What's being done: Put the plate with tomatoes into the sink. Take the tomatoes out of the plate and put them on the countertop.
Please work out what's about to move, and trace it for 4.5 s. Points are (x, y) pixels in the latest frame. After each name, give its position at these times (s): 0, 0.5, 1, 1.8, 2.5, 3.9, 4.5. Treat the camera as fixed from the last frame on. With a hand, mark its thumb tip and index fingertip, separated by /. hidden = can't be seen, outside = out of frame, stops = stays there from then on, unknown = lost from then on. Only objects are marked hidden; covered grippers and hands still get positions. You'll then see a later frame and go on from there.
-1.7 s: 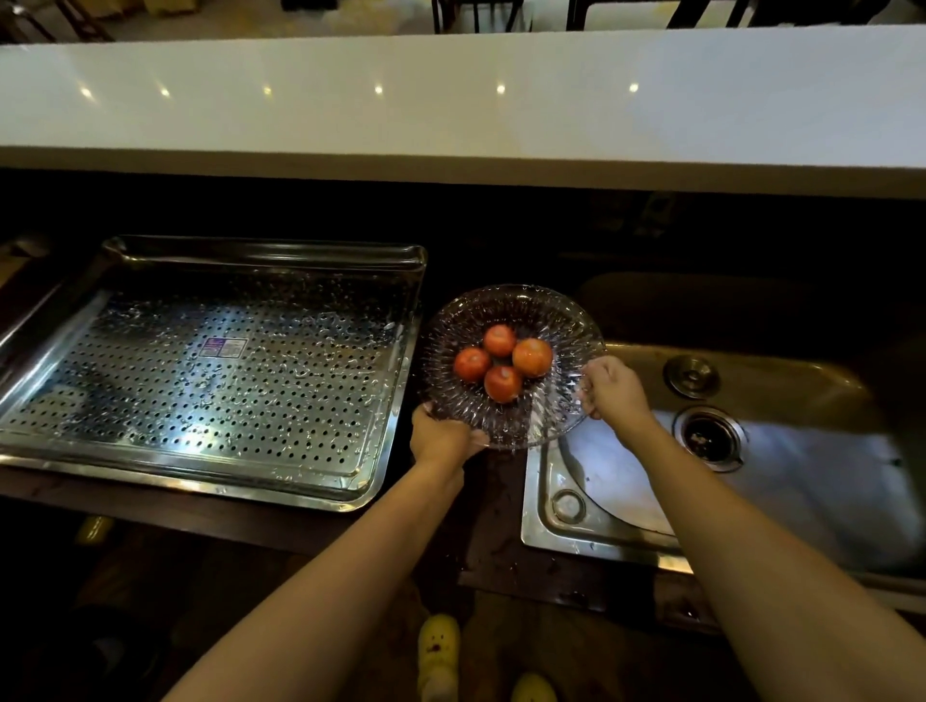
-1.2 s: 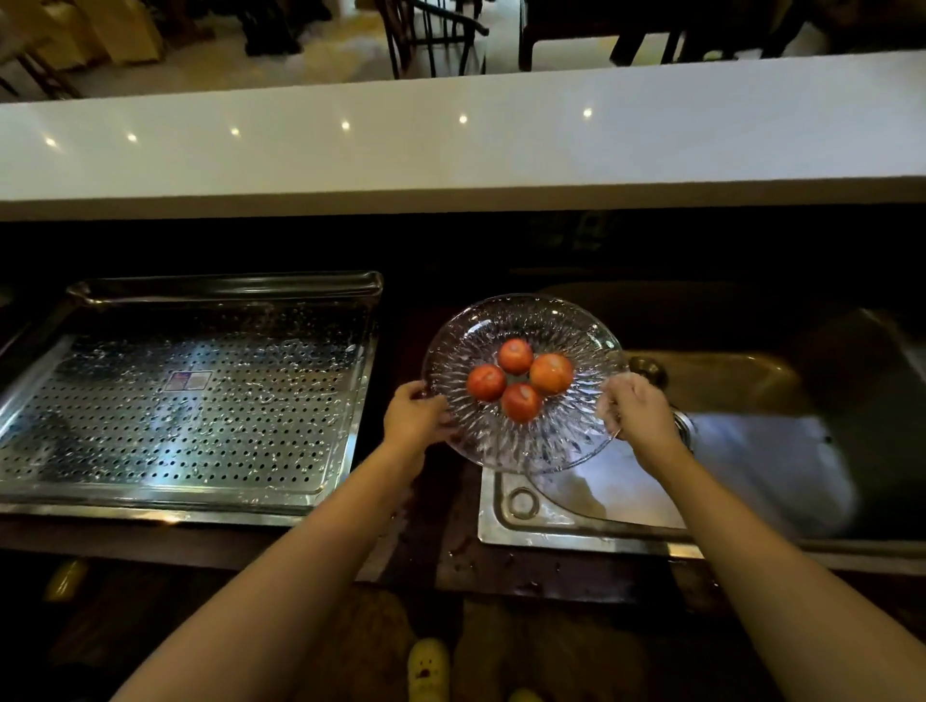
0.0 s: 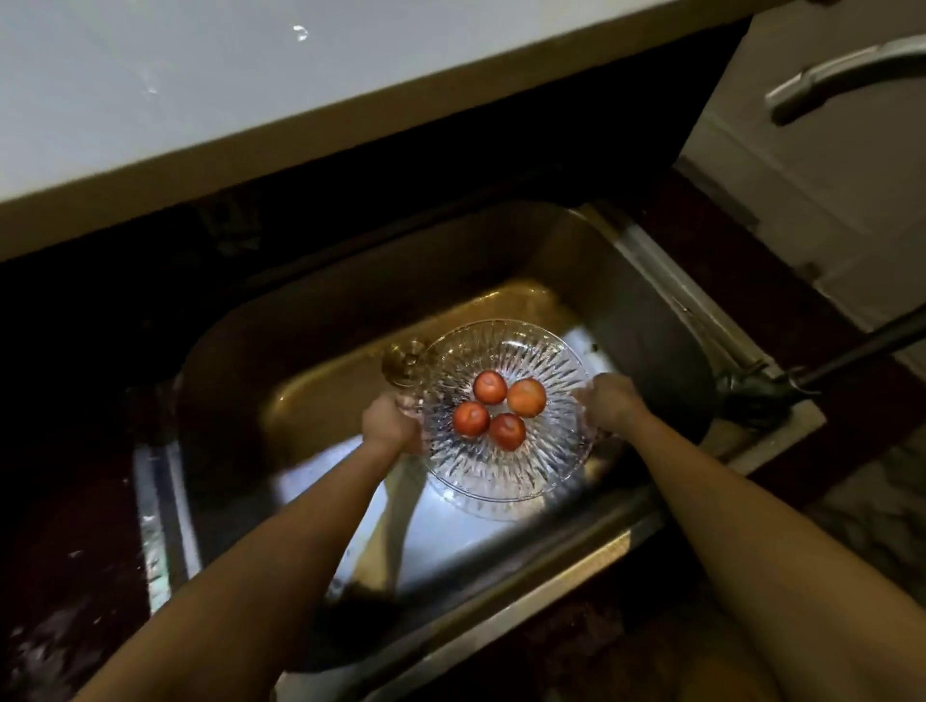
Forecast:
clear cut-glass plate: (502, 410) (512, 424) (511, 417) (516, 426) stops
orange tomato: (527, 397) (534, 411) (533, 408) (533, 406) (529, 395) (129, 495) (134, 489)
red tomato: (470, 418) (486, 432) (487, 428) (488, 424) (490, 412) (136, 542) (142, 541)
red tomato: (491, 386) (503, 402) stops
left hand: (413, 422)/(416, 407) (441, 442)/(432, 428) (445, 429)/(430, 415) (498, 444)/(481, 401) (504, 429)/(489, 396) (146, 556)/(86, 546) (139, 558)/(76, 538)
right hand: (577, 387)/(583, 391) (583, 403)/(591, 411) (579, 400)/(586, 409) (544, 423)/(531, 381) (534, 411)/(519, 376) (139, 513)/(110, 465) (162, 503)/(124, 447)

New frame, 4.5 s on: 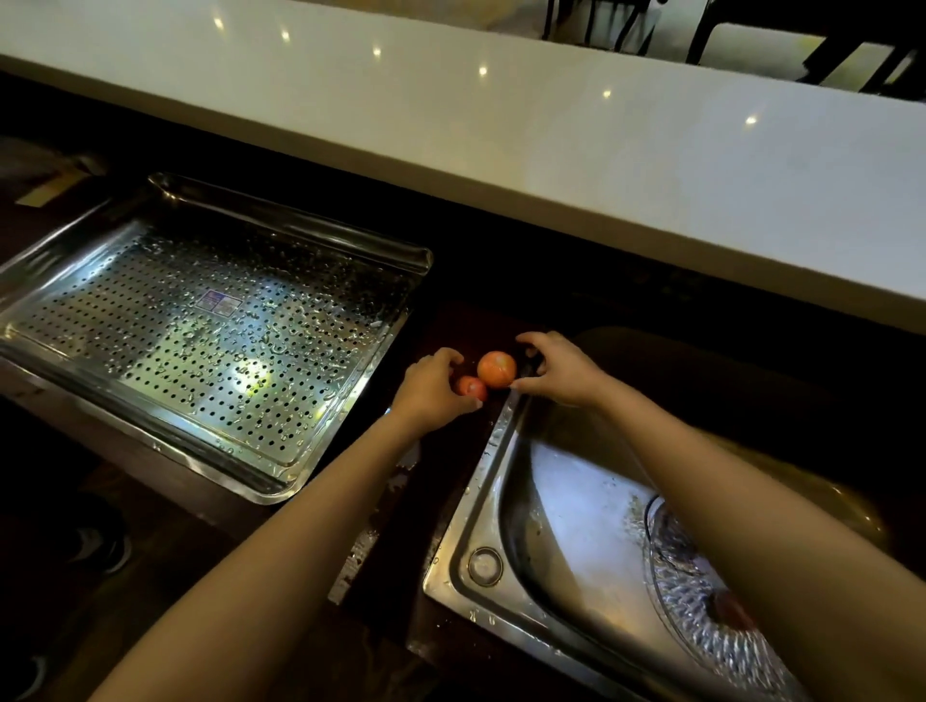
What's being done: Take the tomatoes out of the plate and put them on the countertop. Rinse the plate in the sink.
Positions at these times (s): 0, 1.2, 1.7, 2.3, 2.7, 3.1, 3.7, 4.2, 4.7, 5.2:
orange tomato: (496, 369) (496, 369) (496, 369) (496, 369) (496, 369) (496, 369) (496, 369) (496, 369) (478, 366) (492, 360)
red tomato: (783, 567) (783, 567) (756, 558) (745, 550) (695, 479) (557, 409) (435, 422) (432, 426) (414, 441) (414, 441)
dark red tomato: (731, 609) (731, 609) (730, 599) (750, 593) (714, 504) (585, 405) (476, 413) (475, 418) (462, 419) (462, 419)
left hand: (480, 404)/(459, 359) (742, 552)/(733, 516) (734, 573)/(758, 531) (728, 568)/(746, 534) (680, 498)/(686, 445) (553, 434)/(541, 379) (447, 442)/(426, 403) (445, 447)/(422, 401) (489, 385)/(483, 360) (641, 470)/(620, 441)
right hand: (512, 386)/(517, 333) (779, 607)/(792, 568) (727, 616)/(740, 584) (745, 611)/(760, 579) (715, 521)/(720, 478) (581, 426)/(582, 382) (469, 429)/(482, 387) (465, 442)/(482, 397) (547, 452)/(550, 394) (714, 557)/(721, 522)

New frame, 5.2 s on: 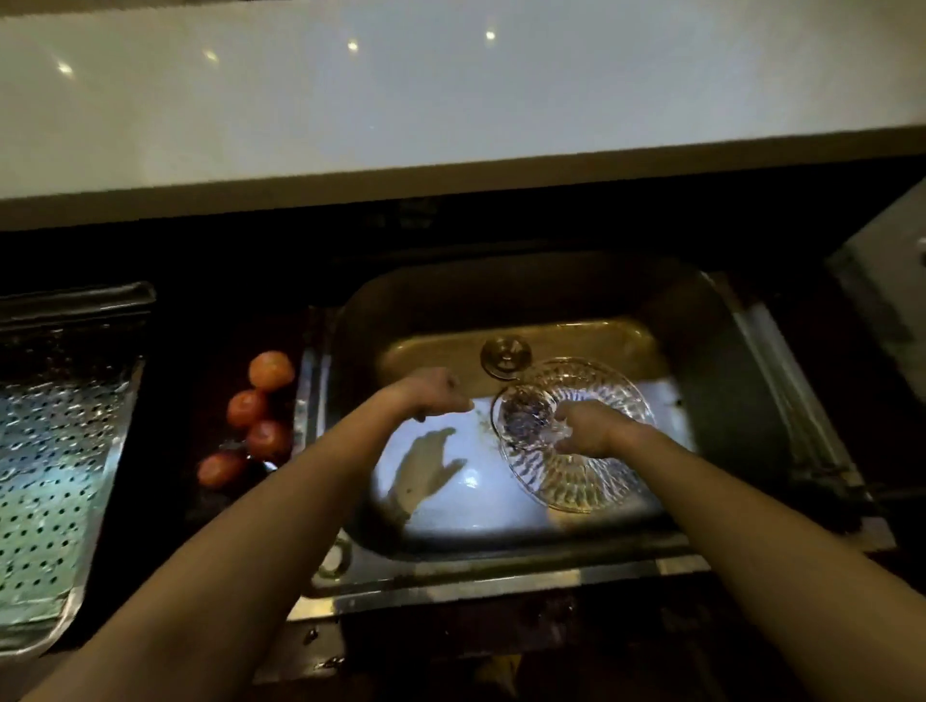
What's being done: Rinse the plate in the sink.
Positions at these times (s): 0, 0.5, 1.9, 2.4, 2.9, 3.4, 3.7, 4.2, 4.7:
clear cut-glass plate: (576, 434) (601, 447) (731, 346) (766, 349) (765, 354) (782, 371) (744, 363) (825, 375) (775, 352)
metal faucet handle: (872, 506) (872, 506) (862, 482) (873, 494) (870, 490) hidden hidden hidden hidden
left hand: (472, 402)/(455, 386) (534, 431)/(521, 428) (601, 296)/(608, 295) (632, 298)/(638, 295) (633, 295)/(637, 296) (694, 338)/(690, 283) (841, 417)/(869, 368) (779, 325)/(796, 290) (862, 399)/(889, 353)
right hand: (551, 445)/(553, 414) (684, 474)/(696, 462) (865, 475)/(852, 478) (872, 475)/(835, 474) (877, 475)/(842, 476) outside/(887, 414) outside/(859, 389) outside outside/(882, 396)

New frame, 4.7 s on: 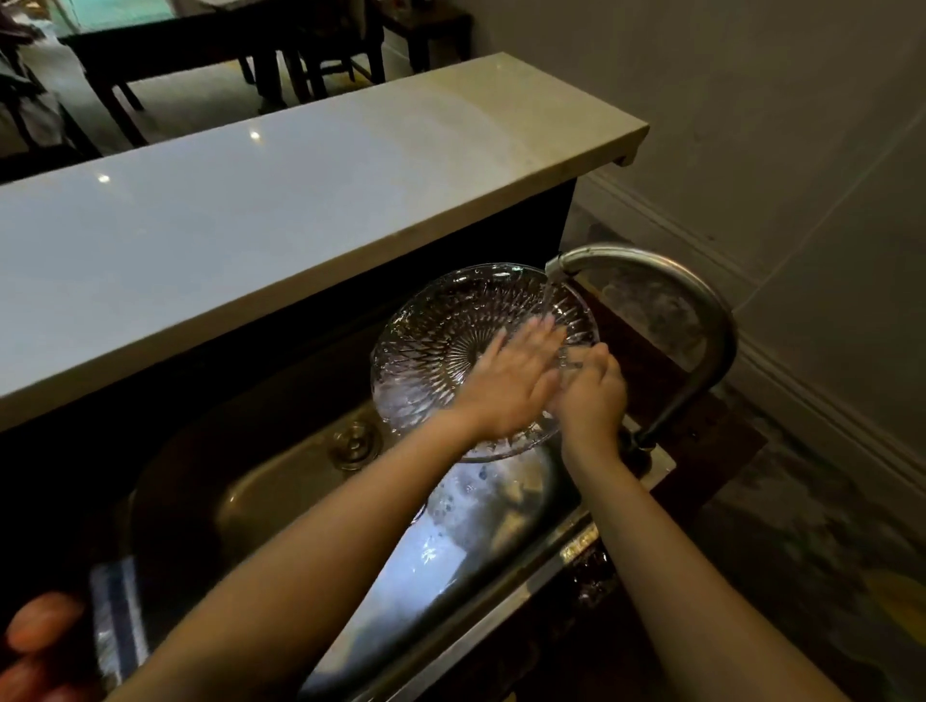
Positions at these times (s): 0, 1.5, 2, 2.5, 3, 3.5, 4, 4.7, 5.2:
clear cut-glass plate: (483, 362) (492, 363) (522, 338) (453, 370) (496, 353) (469, 372) (464, 363) (483, 378) (528, 346)
left hand: (556, 365)/(556, 320) (582, 372)/(591, 321) (483, 377)/(467, 332) (547, 345)/(549, 299) (508, 440)/(517, 375) (448, 368)/(455, 361) (380, 328)/(394, 328) (564, 294)/(561, 266) (536, 386)/(517, 341)
right hand: (600, 349)/(564, 357) (607, 342)/(564, 355) (642, 315)/(592, 322) (572, 339)/(529, 357) (608, 318)/(566, 340) (564, 278)/(553, 298) (541, 332)/(536, 349) (584, 313)/(561, 335) (618, 290)/(599, 319)

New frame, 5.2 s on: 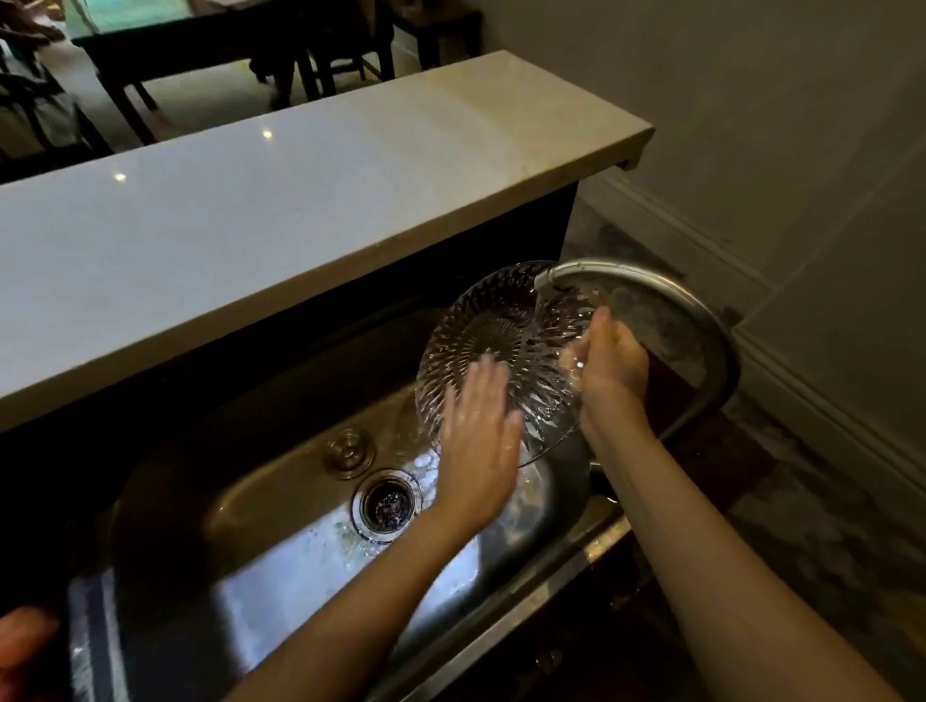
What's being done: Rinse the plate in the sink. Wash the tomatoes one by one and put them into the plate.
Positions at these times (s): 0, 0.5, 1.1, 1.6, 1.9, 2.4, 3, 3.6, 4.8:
clear cut-glass plate: (506, 365) (476, 402) (424, 423) (412, 448) (395, 464) (344, 519) (348, 558) (319, 577) (319, 577)
left hand: (514, 407)/(497, 359) (440, 305)/(453, 321) (362, 419)/(377, 416) (324, 406)/(348, 426) (312, 398)/(322, 416) (234, 527)/(244, 540) (255, 629)/(245, 612) outside/(236, 668) outside/(40, 605)
right hand: (601, 308)/(580, 338) (545, 330)/(535, 368) (457, 460)/(486, 449) (464, 447)/(498, 425) (447, 479)/(444, 501) (418, 482)/(418, 493) (396, 504)/(396, 493) (314, 567)/(319, 533) (54, 697)/(29, 629)

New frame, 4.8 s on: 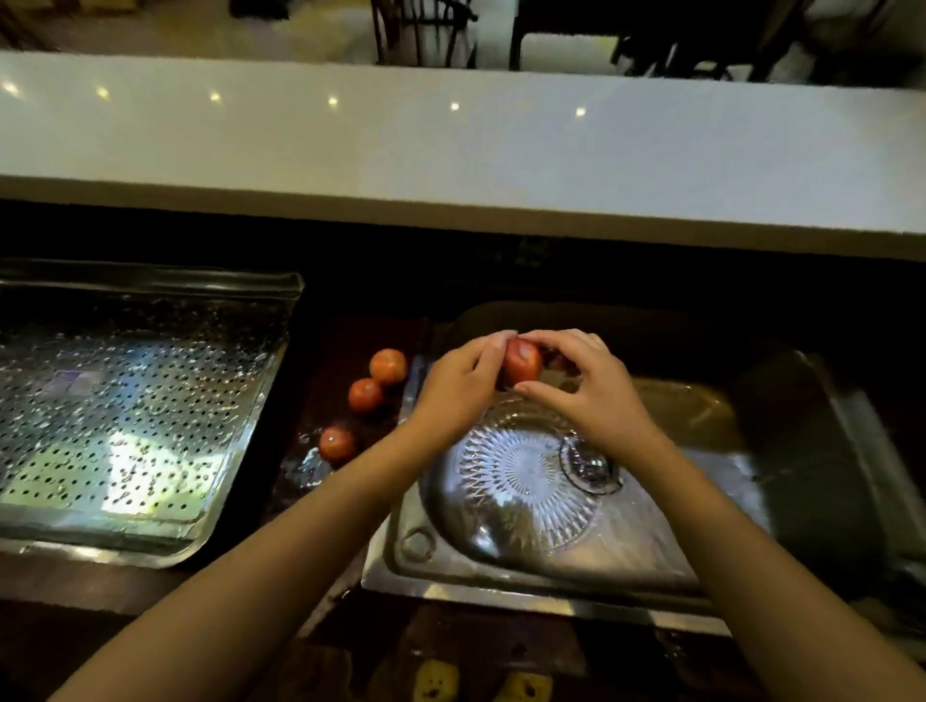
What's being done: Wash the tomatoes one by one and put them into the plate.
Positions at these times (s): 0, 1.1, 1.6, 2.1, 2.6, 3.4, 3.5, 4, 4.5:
dark red tomato: (521, 362) outside outside outside outside outside outside outside (862, 480)
left hand: (498, 338)/(514, 328) outside outside outside outside outside outside outside/(923, 468) (884, 454)/(846, 468)
right hand: (514, 387)/(518, 337) outside outside outside outside outside outside (919, 472)/outside (850, 488)/(873, 461)

